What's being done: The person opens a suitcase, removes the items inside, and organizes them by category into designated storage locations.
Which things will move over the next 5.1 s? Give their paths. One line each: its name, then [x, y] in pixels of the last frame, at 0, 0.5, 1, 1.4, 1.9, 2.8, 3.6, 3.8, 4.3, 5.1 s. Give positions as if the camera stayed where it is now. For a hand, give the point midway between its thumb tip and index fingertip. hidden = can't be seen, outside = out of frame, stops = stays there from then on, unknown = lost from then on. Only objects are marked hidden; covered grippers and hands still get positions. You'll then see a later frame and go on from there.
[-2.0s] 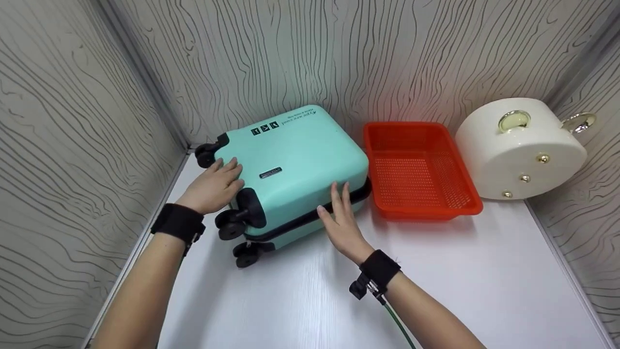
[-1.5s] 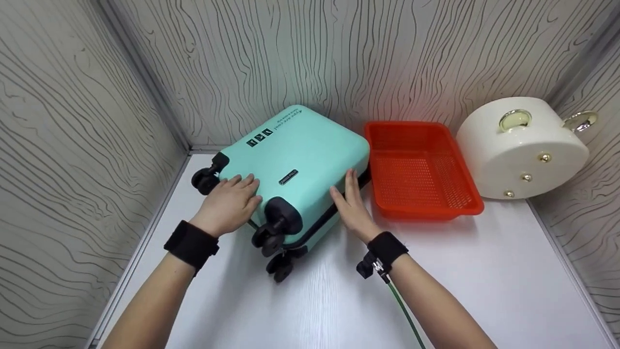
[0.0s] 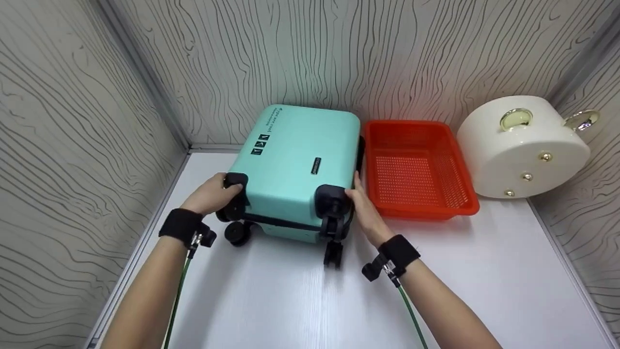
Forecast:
left hand: [243, 191] [258, 193] [343, 252] [358, 252] [354, 252] [333, 251] [301, 247] [292, 245] [272, 241] [233, 223]
right hand: [359, 187] [361, 185] [357, 189] [357, 188] [353, 193] [347, 191] [350, 192] [351, 192] stops

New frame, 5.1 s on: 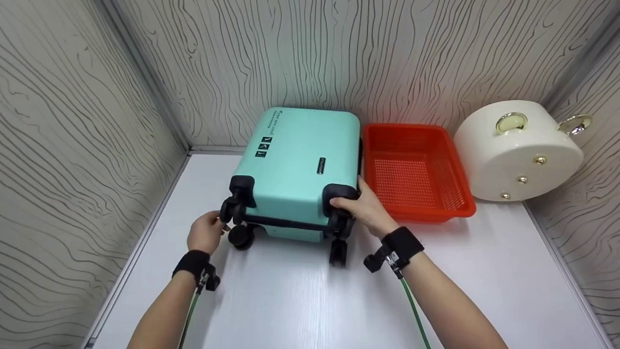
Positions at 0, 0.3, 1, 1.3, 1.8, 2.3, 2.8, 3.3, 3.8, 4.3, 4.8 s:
mint green suitcase: [300, 176] [301, 176] [302, 175] [303, 175] [301, 173] [295, 167] [277, 164] [253, 167] [248, 167] [248, 172] [249, 177]
left hand: [233, 223] [235, 209] [228, 190] [250, 182] [300, 217] [288, 203] [249, 182] [211, 174] [177, 184] [168, 200] [176, 214]
right hand: [354, 196] [355, 197] [357, 195] [358, 195] [358, 190] [351, 167] [337, 206] [352, 228] stops

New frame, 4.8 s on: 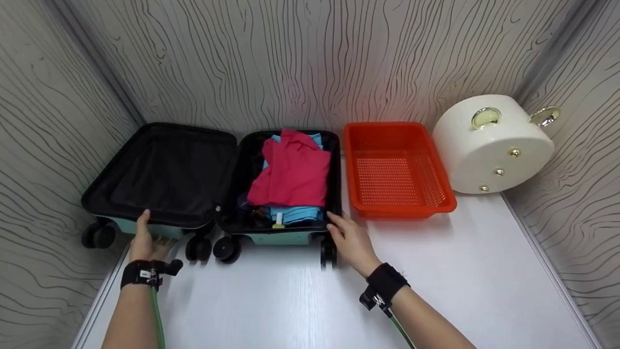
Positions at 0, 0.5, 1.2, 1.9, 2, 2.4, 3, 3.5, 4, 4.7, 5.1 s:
orange-red plastic basket: [397, 171] [397, 171] [397, 171] [397, 171] [397, 171] [397, 171] [393, 174] [390, 188] stops
left hand: [153, 228] [148, 232] [149, 239] [231, 179] [248, 182] [275, 189] [277, 197] [278, 198] [277, 198] [272, 195] [274, 200]
right hand: [335, 227] [329, 228] [330, 235] [334, 233] [336, 230] [343, 218] [363, 220] [355, 239] [353, 230] [319, 188] [315, 194]

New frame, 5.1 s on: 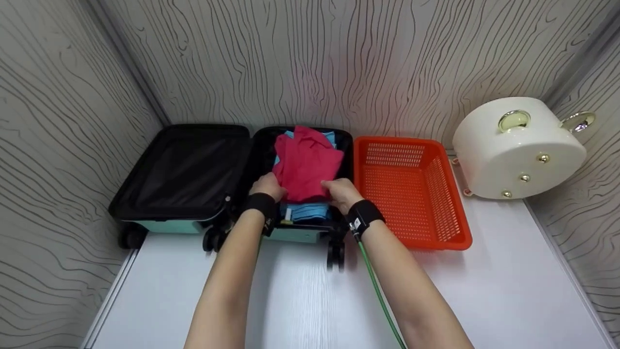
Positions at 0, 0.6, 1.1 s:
left hand: [290, 196] [289, 185] [300, 184]

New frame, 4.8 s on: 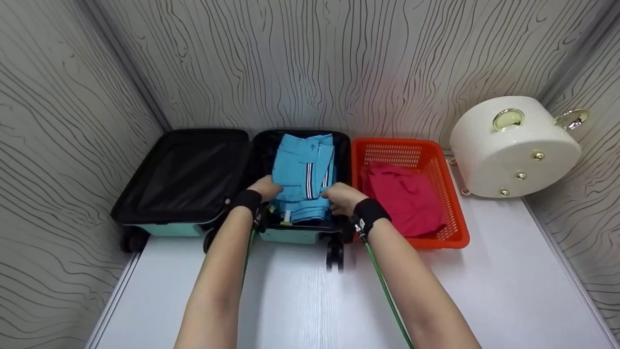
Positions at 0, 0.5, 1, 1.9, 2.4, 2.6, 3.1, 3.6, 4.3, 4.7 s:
light blue garment with striped trim: [303, 177] [305, 176] [306, 173] [313, 165] [367, 163] [384, 173] [395, 186] [396, 194] stops
left hand: [284, 190] [284, 188] [284, 191] [292, 177] [345, 178] [361, 185] [374, 194] [376, 206] [360, 184] [333, 178]
right hand: [329, 204] [327, 201] [324, 210] [342, 191] [398, 193] [416, 201] [430, 209] [433, 223] [427, 205] [413, 197]

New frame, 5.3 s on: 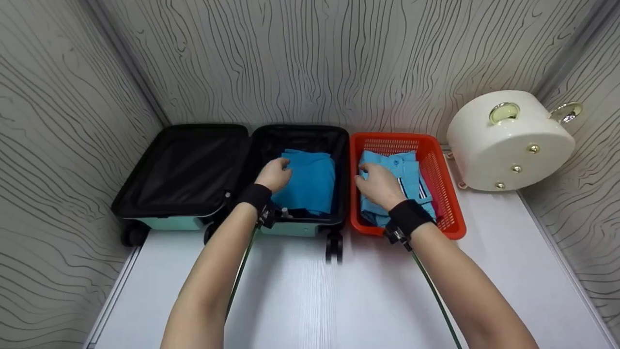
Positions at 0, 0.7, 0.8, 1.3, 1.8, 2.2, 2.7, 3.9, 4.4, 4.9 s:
teal blue folded cloth: [306, 181] [305, 177] [306, 176] [307, 175] [307, 174] [308, 175] [308, 173] [384, 149] [390, 173] [391, 175]
left hand: [298, 172] [294, 190] [294, 193] [290, 206] [290, 198] [293, 198] [296, 185] [365, 165] [375, 190] [376, 207]
right hand: [364, 179] [326, 197] [325, 199] [322, 200] [324, 196] [323, 198] [328, 189] [416, 166] [422, 191] [417, 207]

